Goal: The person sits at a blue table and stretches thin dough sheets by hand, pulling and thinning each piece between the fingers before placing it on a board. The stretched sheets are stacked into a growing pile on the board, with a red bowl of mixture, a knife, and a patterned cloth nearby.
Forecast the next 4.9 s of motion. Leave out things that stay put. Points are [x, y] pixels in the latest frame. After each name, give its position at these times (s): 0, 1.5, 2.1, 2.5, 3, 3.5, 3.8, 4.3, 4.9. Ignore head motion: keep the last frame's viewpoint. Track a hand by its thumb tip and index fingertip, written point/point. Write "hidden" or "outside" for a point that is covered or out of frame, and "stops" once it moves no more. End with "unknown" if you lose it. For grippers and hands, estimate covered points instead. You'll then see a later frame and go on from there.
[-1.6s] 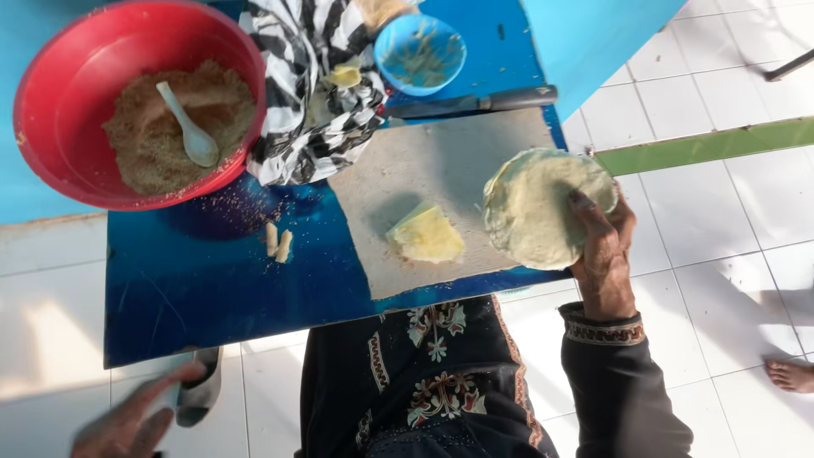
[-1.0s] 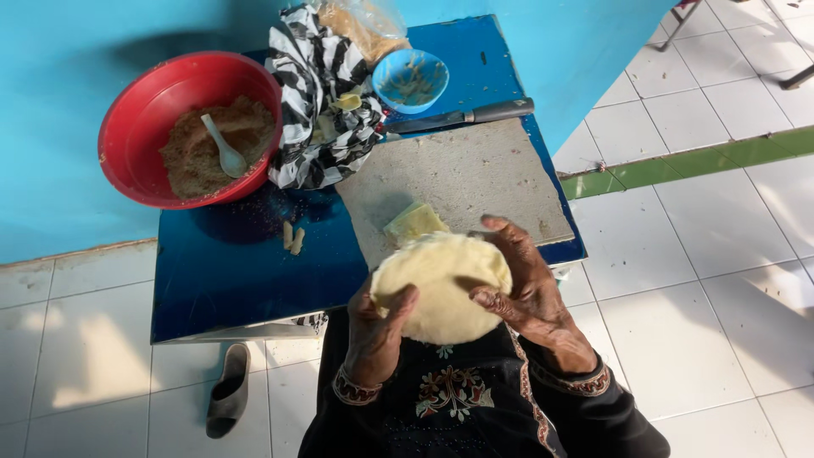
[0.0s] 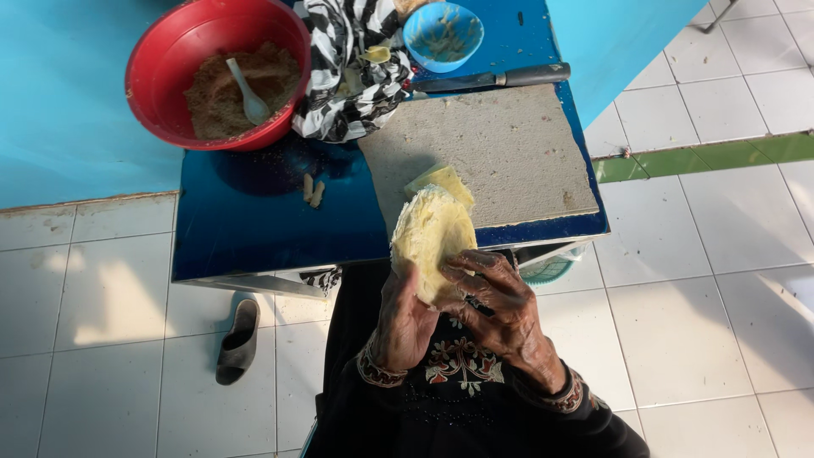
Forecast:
stack of round dough sheets: [432, 242] [484, 296] [481, 284] [476, 283] [474, 271] [485, 263] [486, 264] [506, 279] [505, 288]
left hand: [405, 264]/[430, 234] [430, 295]/[447, 272] [439, 287]/[451, 270] [436, 290]/[442, 264] [423, 285]/[429, 253] [479, 312]/[468, 273] [483, 316]/[466, 268] [523, 340]/[498, 293] [507, 320]/[490, 277]
right hand: [440, 310]/[444, 270] [502, 299]/[511, 249] [501, 281]/[519, 247] [496, 279]/[538, 244] [512, 283]/[541, 261] [489, 299]/[490, 272] [488, 300]/[488, 276] [517, 316]/[511, 291] [509, 328]/[502, 310]

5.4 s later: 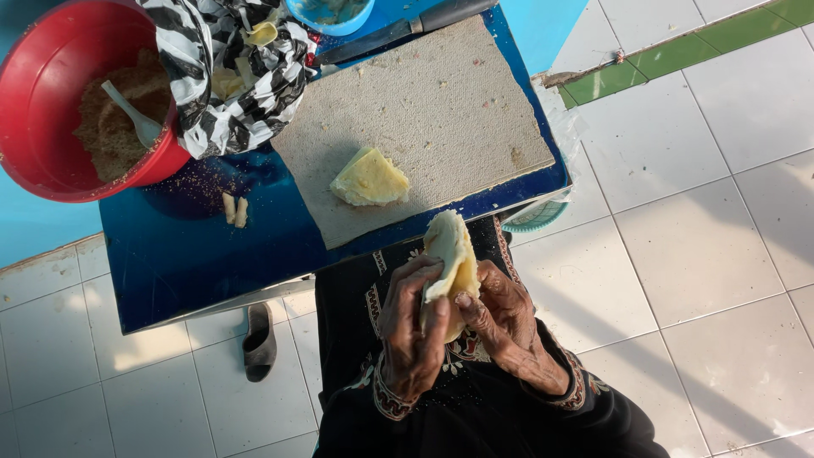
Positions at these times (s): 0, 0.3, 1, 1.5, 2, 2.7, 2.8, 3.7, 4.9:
stack of round dough sheets: [450, 270] [442, 281] [537, 262] [497, 276] [472, 290] [496, 289] [493, 287] [442, 254] [413, 229]
stack of round dough sheets: hidden hidden [300, 262] [205, 245] stops
folded dough pieces: [369, 179] [369, 179] [369, 179] [369, 179] [369, 179] [301, 161] [287, 172] [265, 191] [265, 191]
left hand: [442, 294]/[437, 266] [426, 290]/[424, 265] [238, 284]/[252, 249] [145, 259]/[128, 246] [366, 171]/[335, 154] [306, 161]/[276, 140] [281, 171]/[249, 145] [393, 253]/[411, 245] [420, 264]/[404, 239]
right hand: [459, 299]/[449, 285] [457, 304]/[448, 297] [590, 275]/[584, 261] [549, 266]/[527, 227] [521, 273]/[494, 246] [540, 278]/[520, 248] [539, 278]/[519, 247] [464, 223]/[459, 214] [441, 244]/[432, 236]

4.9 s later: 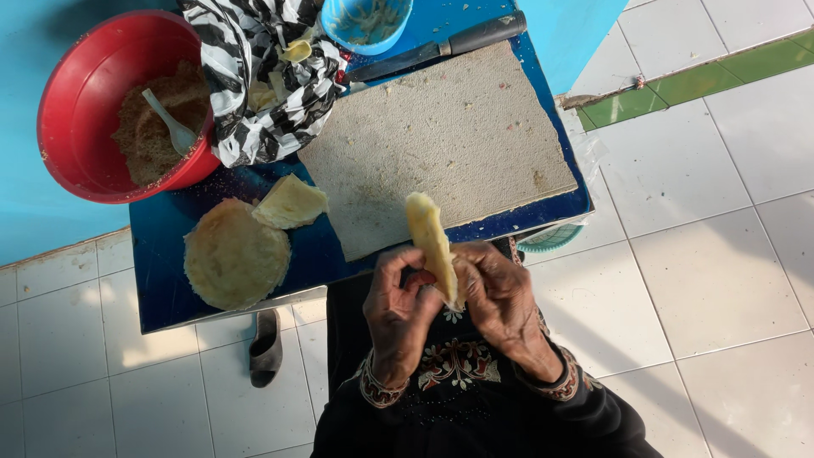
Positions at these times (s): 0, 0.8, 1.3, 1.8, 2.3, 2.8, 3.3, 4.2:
stack of round dough sheets: [432, 248] [415, 262] [424, 271] [419, 281] [423, 281] [428, 292] [444, 297] [430, 309]
left hand: [438, 284]/[423, 258] [373, 274]/[390, 263] [428, 303]/[401, 267] [398, 276]/[403, 268] [401, 284]/[403, 276] [390, 279]/[400, 278] [434, 284]/[436, 278] [415, 294]/[423, 287]
right hand: [459, 264]/[450, 256] [464, 258]/[450, 255] [429, 283]/[429, 267] [448, 279]/[445, 271] [450, 295]/[448, 273] [464, 289]/[460, 280] [466, 295]/[462, 287] [462, 306]/[451, 286]

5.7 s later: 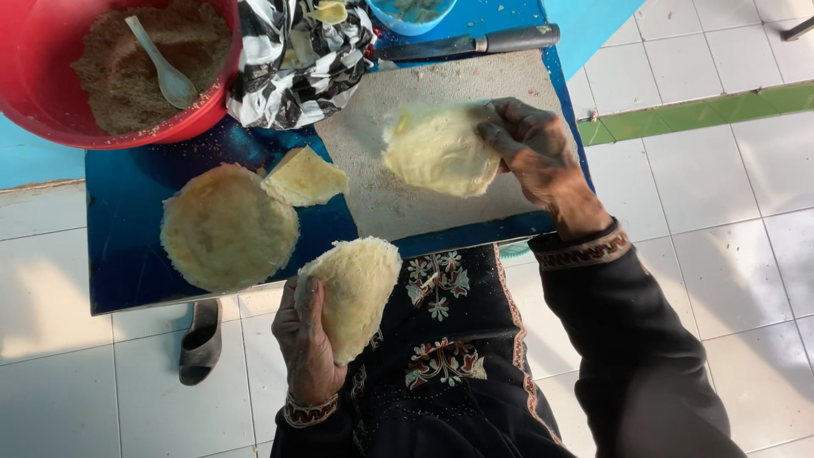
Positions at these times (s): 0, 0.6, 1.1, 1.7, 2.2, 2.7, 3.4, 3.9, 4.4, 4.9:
stack of round dough sheets: [351, 295] [363, 290] [405, 256] [421, 296] [393, 248] [419, 246] [426, 251] [440, 253] [442, 252] [435, 263]
thin round dough sheet: [441, 150] [461, 145] stops
left hand: [312, 281]/[326, 275] [327, 278]/[339, 268] [402, 317]/[383, 248] [385, 292]/[392, 265] [348, 273]/[368, 244] [393, 291]/[395, 252] [398, 286]/[399, 271] [415, 303]/[419, 290] [427, 301]/[419, 282] [410, 282]/[410, 276]
right hand: [483, 129]/[475, 121] [500, 143]/[512, 111] [452, 246]/[441, 237] [455, 283]/[448, 257] [414, 304]/[412, 280] [416, 303]/[424, 273] [427, 297]/[428, 276] [432, 294]/[432, 283] [437, 302]/[434, 290] [442, 300]/[437, 295]

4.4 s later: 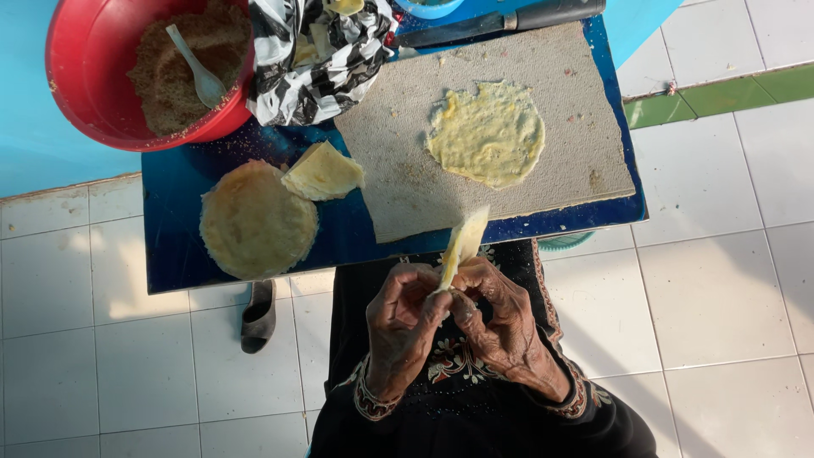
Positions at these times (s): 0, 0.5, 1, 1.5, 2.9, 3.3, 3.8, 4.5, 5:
stack of round dough sheets: [462, 249] [456, 260] [464, 260] [445, 284] [455, 293] [458, 288] [453, 296] [452, 312] [456, 318]
left hand: [444, 300]/[437, 279] [430, 279]/[430, 271] [443, 296]/[436, 285] [420, 277]/[425, 272] [450, 290]/[446, 280] [445, 291]/[438, 284] [440, 286]/[441, 279] [439, 300]/[440, 289] [456, 307]/[453, 290]
right hand: [454, 301]/[452, 288] [460, 299]/[456, 293] [463, 297]/[463, 277] [468, 292]/[461, 278] [482, 297]/[467, 291] [473, 300]/[470, 285] [496, 292]/[489, 278] [481, 303]/[477, 290] [477, 316]/[469, 302]

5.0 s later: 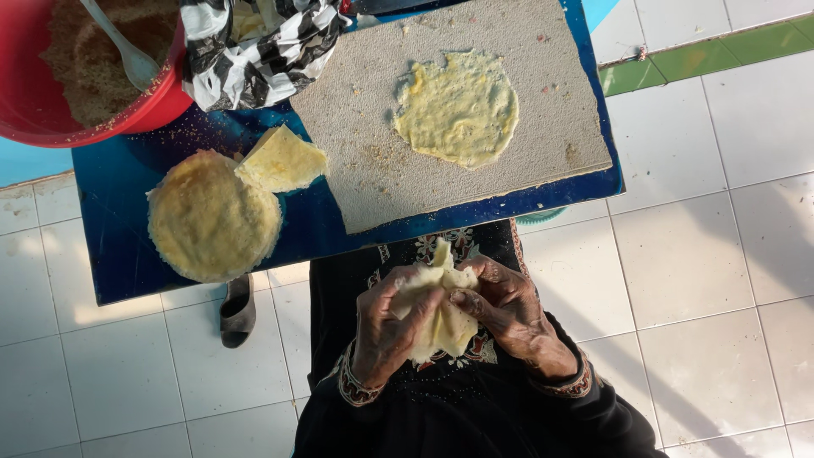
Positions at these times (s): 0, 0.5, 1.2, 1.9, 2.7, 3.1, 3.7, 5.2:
stack of round dough sheets: [439, 303] [433, 286] [391, 295] [357, 304] [397, 301] [392, 307] [398, 277] [403, 191]
thin round dough sheet: hidden hidden [492, 279] [586, 243] [457, 100] stops
left hand: [438, 291]/[434, 274] [411, 279]/[415, 267] [352, 279]/[359, 262] [327, 289]/[337, 275] [376, 279]/[389, 271] [375, 287]/[388, 279] [334, 270]/[368, 240] [377, 243]/[374, 208]
right hand: [459, 299]/[451, 285] [468, 287]/[459, 274] [546, 276]/[539, 264] [623, 234]/[616, 207] [505, 81]/[509, 59] [496, 93]/[510, 53] [450, 250]/[440, 229] [405, 244]/[401, 232]

